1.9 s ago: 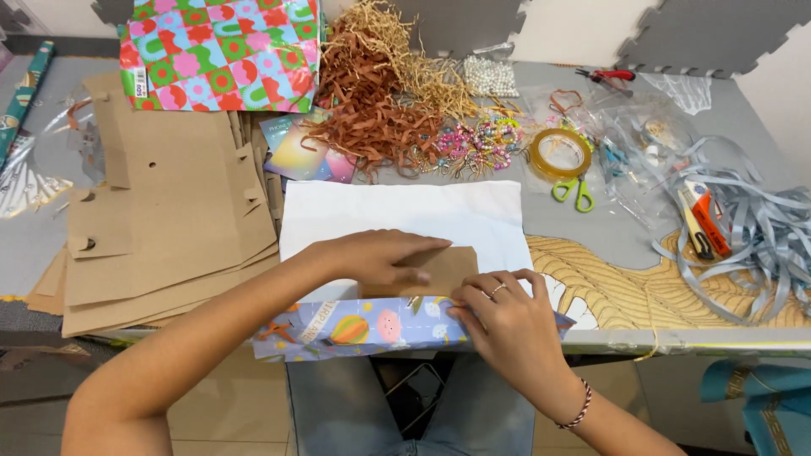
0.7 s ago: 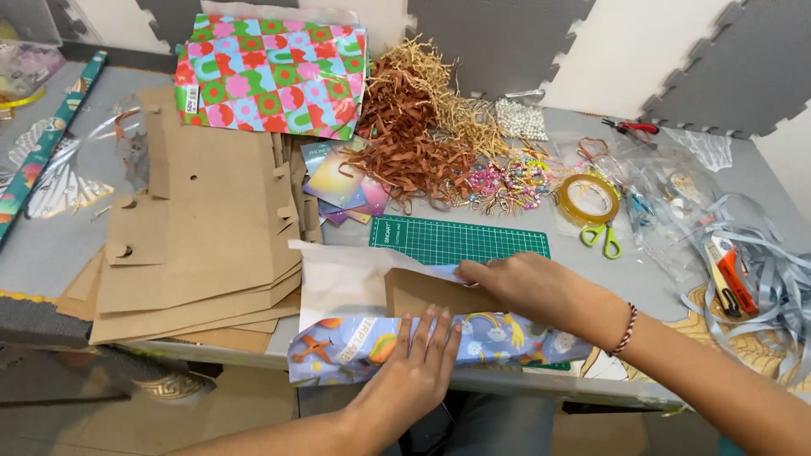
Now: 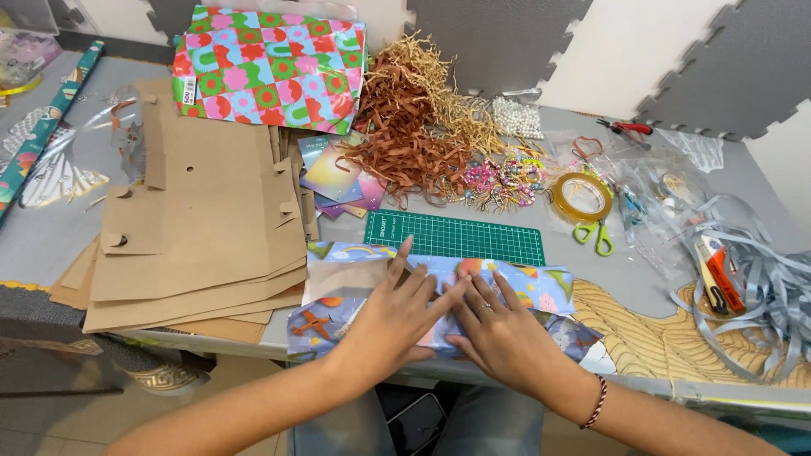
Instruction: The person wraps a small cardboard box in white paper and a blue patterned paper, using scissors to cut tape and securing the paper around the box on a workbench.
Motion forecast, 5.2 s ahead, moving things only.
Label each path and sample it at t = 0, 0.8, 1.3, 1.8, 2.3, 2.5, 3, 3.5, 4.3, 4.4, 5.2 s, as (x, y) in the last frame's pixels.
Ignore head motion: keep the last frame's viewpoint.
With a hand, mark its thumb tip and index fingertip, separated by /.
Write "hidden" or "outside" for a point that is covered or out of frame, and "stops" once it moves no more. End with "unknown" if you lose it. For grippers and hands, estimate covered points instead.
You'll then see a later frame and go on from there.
blue patterned wrapping paper with white back: (433, 307) (426, 309) (424, 313) (427, 310) (424, 310) (424, 311) (432, 293) (437, 278) stops
left hand: (432, 354)/(464, 273) (336, 287)/(366, 264) (313, 294)/(318, 274) (466, 339)/(450, 271) (464, 330)/(450, 281) (462, 325)/(451, 284) (457, 316)/(459, 276) (453, 286)/(467, 258) (455, 284)/(467, 257) (455, 284)/(466, 256) (452, 283)/(462, 272)
right hand: (445, 339)/(450, 289) (445, 338)/(440, 290) (445, 337)/(440, 290) (458, 333)/(463, 281) (520, 317)/(500, 301) (483, 347)/(478, 319) (502, 351)/(503, 301) (538, 327)/(529, 294) (577, 292)/(561, 280) (580, 284)/(564, 273) (540, 338)/(511, 295)

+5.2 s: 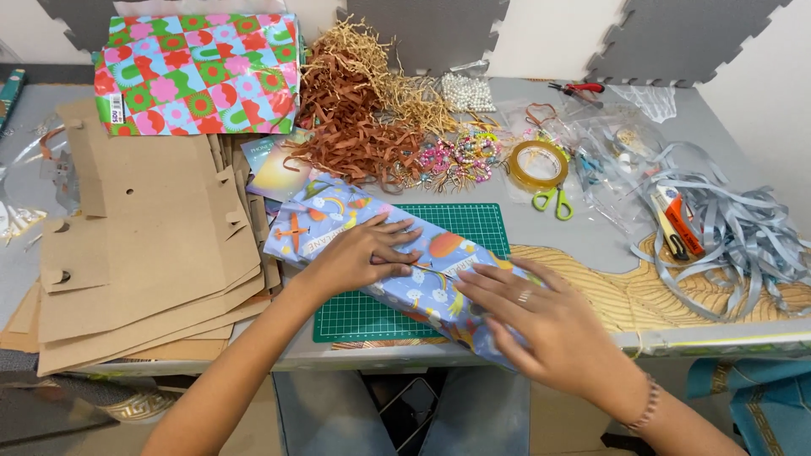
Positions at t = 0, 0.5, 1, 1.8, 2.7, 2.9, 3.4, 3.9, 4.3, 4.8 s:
blue patterned wrapping paper with white back: (405, 263) (410, 270) (409, 296) (417, 293) (412, 287) (404, 279) (407, 287) (396, 297) stops
roll of yellowish clear tape: (537, 165) (537, 165) (537, 165) (537, 165) (537, 165) (537, 165) (537, 165) (525, 161) (519, 162) (576, 225)
green-handled scissors: (555, 196) (555, 196) (555, 196) (555, 196) (555, 196) (555, 196) (555, 196) (557, 206) (549, 196) (636, 269)
left hand: (411, 273)/(421, 260) (381, 239)/(384, 210) (376, 265)/(390, 251) (395, 261)/(414, 249) (406, 198)/(397, 238) (406, 192)/(397, 235) (423, 213)/(404, 237) (535, 173)/(535, 170) (521, 167)/(527, 162) (526, 217)/(541, 213)
right hand: (494, 318)/(460, 280) (426, 323)/(420, 280) (429, 324)/(420, 281) (423, 318)/(411, 277) unknown

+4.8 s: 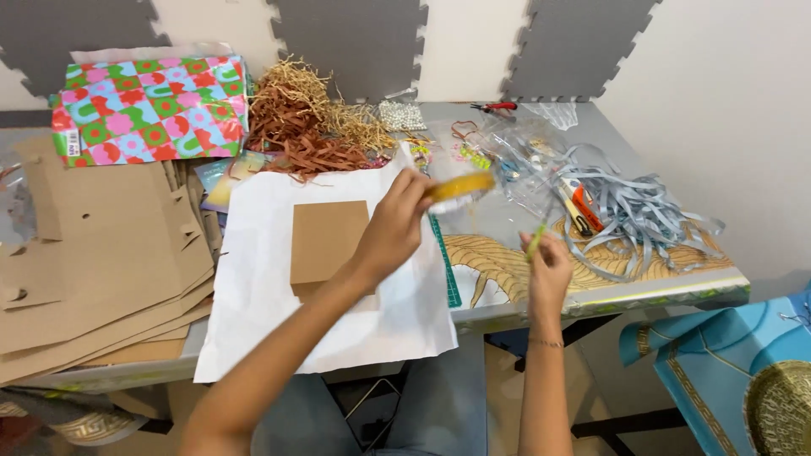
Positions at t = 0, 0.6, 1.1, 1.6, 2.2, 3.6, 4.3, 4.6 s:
roll of yellowish clear tape: (459, 190) (344, 368) (308, 364) (307, 371) (319, 334) (349, 312) (366, 328) (363, 325)
green-handled scissors: (537, 238) (443, 358) (610, 245) (590, 109) (547, 273) (445, 314) (463, 337) (456, 325)
left hand: (429, 193)/(442, 190) (305, 383)/(333, 375) (278, 386)/(304, 380) (271, 383)/(301, 380) (274, 348)/(294, 326) (300, 324)/(323, 308) (327, 334)/(346, 317) (340, 319)/(347, 303)
right hand: (520, 238)/(519, 243) (415, 373)/(418, 359) (570, 235)/(581, 237) (584, 117)/(574, 116) (501, 282)/(500, 273) (399, 326)/(391, 323) (427, 333)/(411, 323) (410, 331)/(413, 336)

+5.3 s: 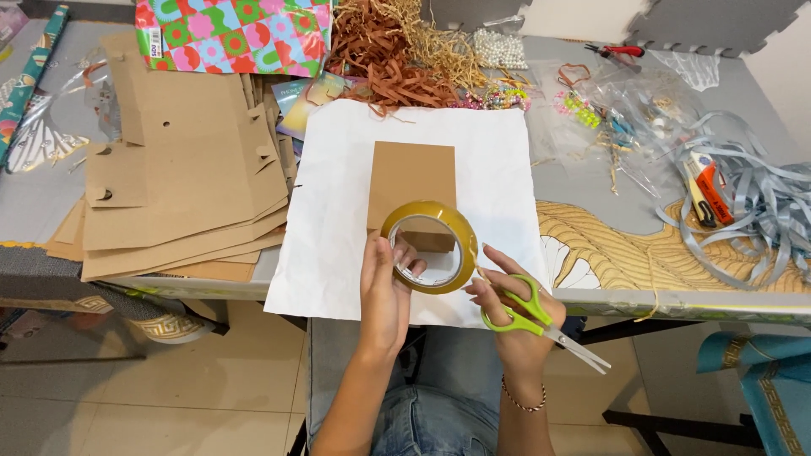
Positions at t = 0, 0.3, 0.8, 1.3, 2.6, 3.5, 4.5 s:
roll of yellowish clear tape: (428, 247) (398, 248) (404, 249) (422, 245) (451, 281) (464, 293) (465, 293)
green-handled scissors: (539, 324) (628, 306) (659, 185) (487, 274) (515, 288) (517, 296) (518, 296)
left hand: (379, 239)/(396, 245) (349, 235)/(374, 224) (369, 235)/(395, 231) (379, 245)/(390, 252) (450, 325)/(460, 345) (449, 333)/(440, 361) (449, 342)/(442, 358)
right hand: (479, 282)/(481, 283) (567, 255)/(561, 272) (631, 189)/(646, 221) (439, 279)/(458, 218) (456, 277)/(458, 258) (463, 278)/(463, 281) (466, 277)/(463, 278)

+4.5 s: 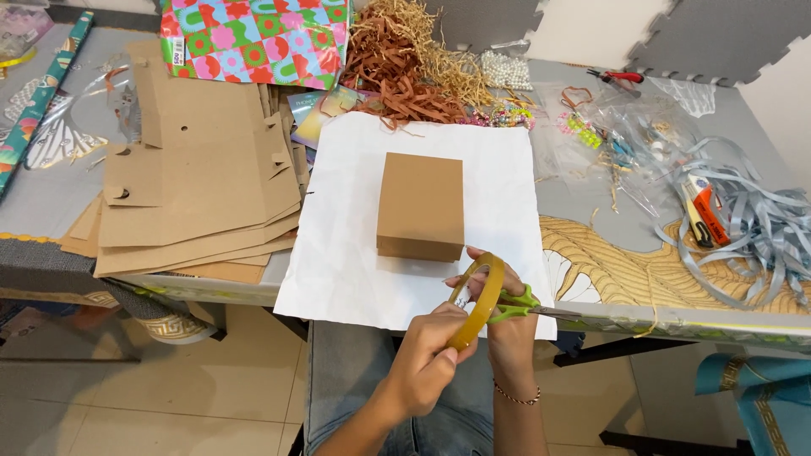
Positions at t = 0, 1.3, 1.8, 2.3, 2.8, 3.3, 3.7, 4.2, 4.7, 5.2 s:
roll of yellowish clear tape: (474, 301) (472, 296) (461, 313) (493, 286) (491, 293) (491, 283) (482, 289) (484, 291) (478, 286) (466, 300)
green-handled scissors: (525, 307) (519, 303) (547, 334) (554, 372) (547, 384) (532, 381) (540, 381) (545, 380) (532, 377) (537, 385)
left hand: (459, 348)/(451, 364) (459, 325)/(448, 354) (418, 330)/(418, 362) (411, 305)/(401, 299) (456, 320)/(440, 313) (441, 296)/(436, 299) (438, 296)/(436, 302) (459, 318)/(432, 301) (433, 299)/(430, 298) (426, 308)/(425, 320)
right hand: (474, 287)/(471, 287) (469, 282)/(466, 285) (498, 297)/(526, 263) (523, 323)/(526, 316) (518, 342)/(523, 326) (496, 320)/(512, 320) (506, 328)/(511, 320) (519, 335)/(516, 320) (500, 321)/(503, 316) (499, 325)/(497, 323)

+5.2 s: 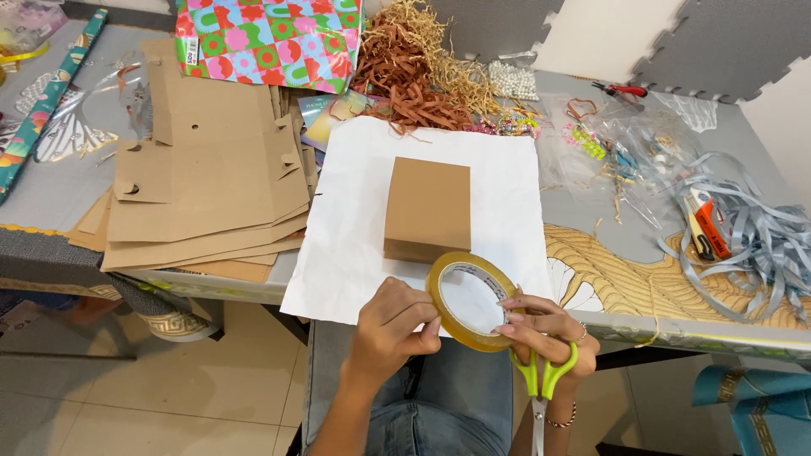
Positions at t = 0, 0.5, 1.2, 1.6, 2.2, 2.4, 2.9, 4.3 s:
roll of yellowish clear tape: (473, 301) (482, 302) (474, 314) (490, 292) (477, 272) (475, 280) (479, 278) (477, 164)
green-handled scissors: (541, 388) (551, 385) (559, 364) (556, 365) (538, 300) (534, 268) (530, 256) (492, 181)
left hand: (432, 308)/(431, 320) (427, 308)/(432, 310) (421, 303)/(420, 325) (453, 262)/(452, 264) (471, 227)/(464, 228) (483, 228)/(470, 227) (506, 224)/(484, 229) (501, 156)/(482, 162)
right hand: (505, 328)/(503, 325) (520, 322)/(520, 323) (523, 333)/(511, 312) (502, 313)/(528, 311) (504, 319)/(506, 314) (506, 302)/(559, 302) (514, 293)/(562, 284) (494, 192)/(489, 180)

